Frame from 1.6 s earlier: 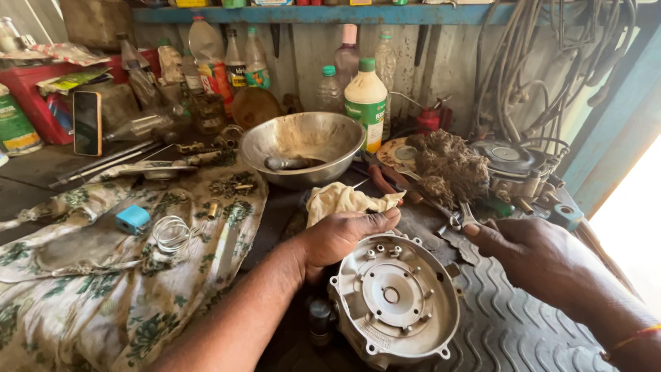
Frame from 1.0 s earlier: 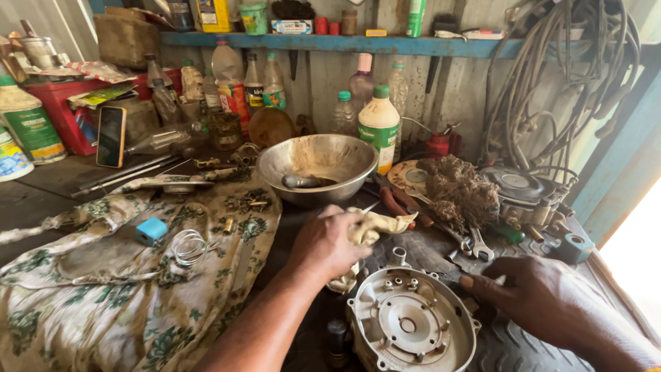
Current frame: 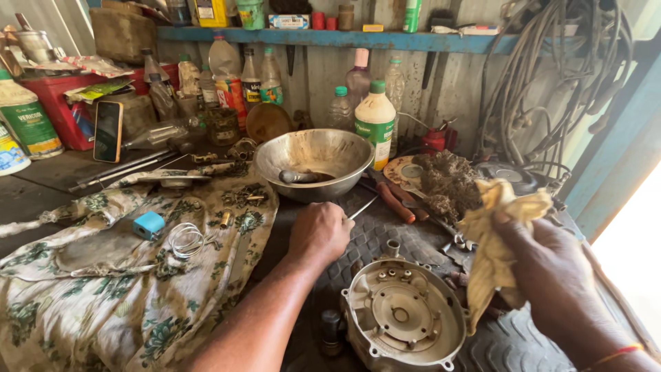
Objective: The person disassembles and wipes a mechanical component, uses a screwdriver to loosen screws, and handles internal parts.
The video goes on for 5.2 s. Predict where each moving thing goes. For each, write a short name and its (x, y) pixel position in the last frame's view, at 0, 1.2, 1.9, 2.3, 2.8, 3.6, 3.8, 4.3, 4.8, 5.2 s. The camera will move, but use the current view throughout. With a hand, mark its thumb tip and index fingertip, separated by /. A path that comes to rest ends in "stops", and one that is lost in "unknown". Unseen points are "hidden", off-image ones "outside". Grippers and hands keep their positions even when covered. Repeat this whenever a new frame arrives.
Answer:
pale yellow rag: (496, 236) (490, 238) (516, 227) (520, 218) (401, 269) (512, 265) stops
green-handled screwdriver: (364, 208) (379, 167) (571, 186) (640, 105) (299, 161) (342, 159) (364, 163) (427, 159) (423, 161) (416, 158)
left hand: (356, 224)/(343, 227) (376, 202)/(370, 229) (453, 295)/(422, 297) (446, 266)/(437, 243) (316, 163)/(346, 184) (358, 175)/(385, 181) (379, 179)/(406, 175) (410, 196)/(421, 178) (408, 198)/(421, 181) (405, 202)/(412, 194)
right hand: (508, 219)/(491, 242) (509, 215)/(482, 231) (566, 199)/(528, 199) (523, 220)/(504, 225) (417, 296)/(404, 261) (413, 260)/(400, 240) (382, 277)/(374, 260) (389, 254)/(384, 239) (385, 257)/(384, 243) (387, 262)/(398, 256)

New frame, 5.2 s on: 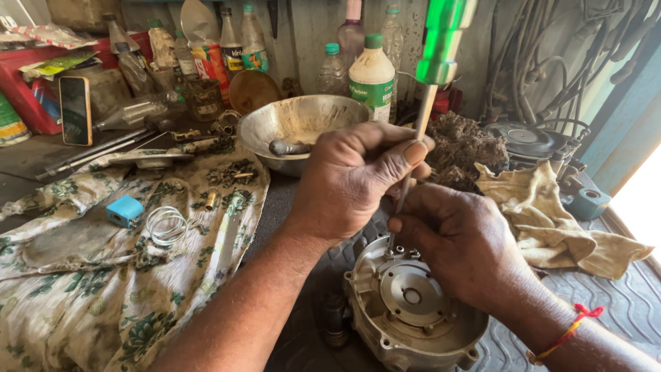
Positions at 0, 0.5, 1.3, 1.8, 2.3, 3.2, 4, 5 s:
green-handled screwdriver: (428, 101) (410, 106) (388, 100) (386, 102) (387, 102) (419, 109) (396, 98) (379, 108)
left hand: (417, 152)/(423, 144) (420, 143)/(426, 139) (407, 142)/(412, 142) (407, 152)/(399, 156) (413, 165)/(402, 183) (418, 168)/(419, 160) (414, 160)/(409, 156) (406, 156)/(417, 143)
right hand: (394, 225)/(406, 218) (395, 235)/(393, 226) (436, 205)/(447, 204) (439, 216)/(445, 209) (394, 234)/(392, 213) (389, 241)/(385, 228) (379, 257)/(384, 235) (436, 198)/(420, 194)

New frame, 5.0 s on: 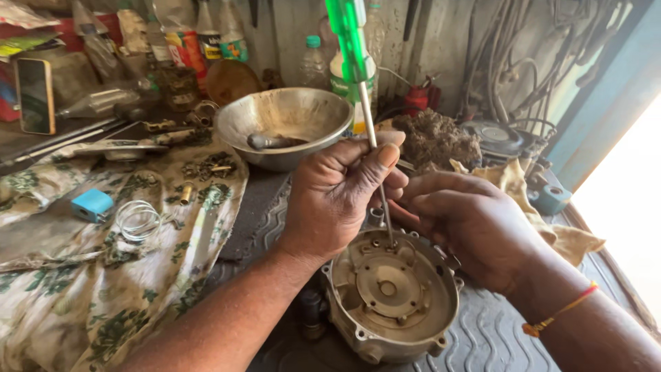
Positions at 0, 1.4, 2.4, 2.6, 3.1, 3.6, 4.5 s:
pale yellow rag: (537, 212) (537, 212) (537, 212) (537, 212) (537, 212) (537, 212) (519, 205)
green-handled screwdriver: (366, 103) (435, 99) (421, 99) (396, 85) (393, 108) (367, 161) (357, 171)
left hand: (390, 152)/(402, 139) (425, 163)/(434, 141) (430, 162)/(426, 159) (411, 141)/(409, 142) (362, 148)/(355, 157) (343, 191)/(334, 189) (353, 190)/(341, 181)
right hand: (420, 194)/(404, 190) (397, 225)/(403, 219) (399, 249)/(409, 239) (396, 228)/(404, 222) (493, 311)/(490, 310) (505, 325)/(482, 302) (555, 251)/(552, 247)

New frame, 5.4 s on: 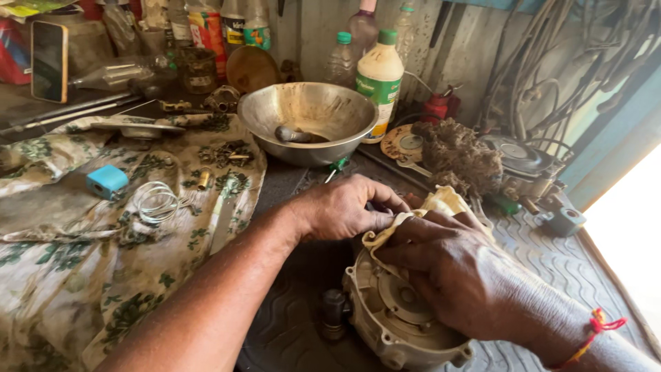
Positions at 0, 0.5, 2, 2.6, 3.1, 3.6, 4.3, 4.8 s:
round metal housing: (405, 305) (407, 297) (403, 295) (400, 259) (394, 261) (391, 263) (393, 235) (361, 183)
pale yellow rag: (426, 215) (426, 211) (487, 186) (492, 219) (408, 193) (500, 212) (500, 221) (481, 214)
left hand: (396, 226)/(408, 216) (394, 233)/(409, 220) (394, 236)/(404, 223) (388, 202)/(399, 181) (398, 185)/(401, 176) (384, 194)/(386, 183) (397, 183)/(405, 157) (329, 115)/(331, 85)
right hand: (410, 284)/(381, 260) (420, 268)/(400, 253) (516, 165)/(516, 152) (492, 214)/(495, 211) (411, 240)/(398, 215) (545, 199)/(536, 183) (537, 185)/(521, 169) (511, 222)/(504, 217)

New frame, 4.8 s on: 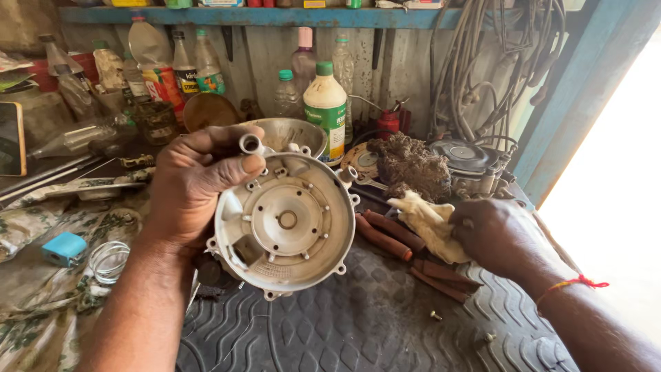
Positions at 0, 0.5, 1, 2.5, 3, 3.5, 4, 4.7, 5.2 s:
round metal housing: (286, 220) (312, 260) (325, 277) (338, 280) (330, 280) (329, 285) (328, 284) (327, 280) (326, 286)
pale yellow rag: (432, 222) (502, 152) (389, 219) (378, 237) stops
flat dark metal blade: hidden hidden hidden hidden hidden hidden hidden (461, 158) (442, 196)
silver open-end wrench: hidden (437, 218) hidden hidden hidden (455, 210) (447, 216) (425, 233) (425, 233)
left hand: (251, 162)/(252, 134) (303, 204)/(310, 176) (320, 222)/(327, 195) (342, 228)/(355, 204) (334, 224)/(349, 203) (316, 223)/(335, 209) (307, 220)/(331, 206) (310, 217)/(329, 205) (307, 217)/(325, 205)
right hand: (459, 226)/(454, 221) (540, 154)/(526, 144) (420, 223)/(403, 203) (448, 183)/(447, 189) (418, 223)/(416, 207) (483, 200)/(473, 189) (396, 227)/(386, 206) (493, 131)/(486, 124) (441, 200)/(447, 186)

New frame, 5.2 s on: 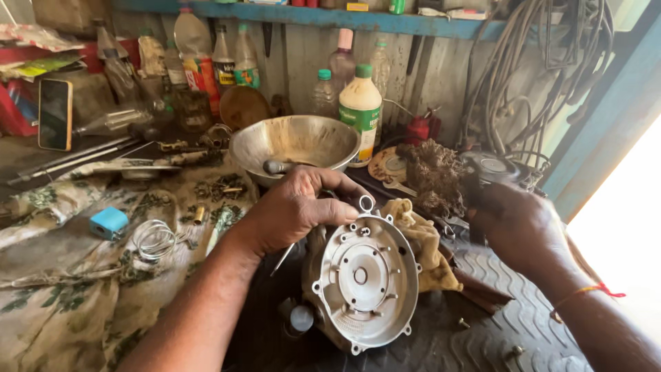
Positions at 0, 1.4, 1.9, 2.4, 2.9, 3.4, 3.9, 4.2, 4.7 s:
flat dark metal blade: (475, 202) (501, 140) (444, 256) (432, 279) (378, 279) (482, 256) (446, 235) (446, 233) (446, 215)
right hand: (474, 205)/(481, 192) (475, 170)/(472, 164) (392, 253)/(386, 234) (376, 257)/(386, 246) (377, 283)/(370, 262) (419, 219)/(418, 206) (397, 240)/(389, 223) (396, 240)/(389, 227) (396, 229)/(388, 219)

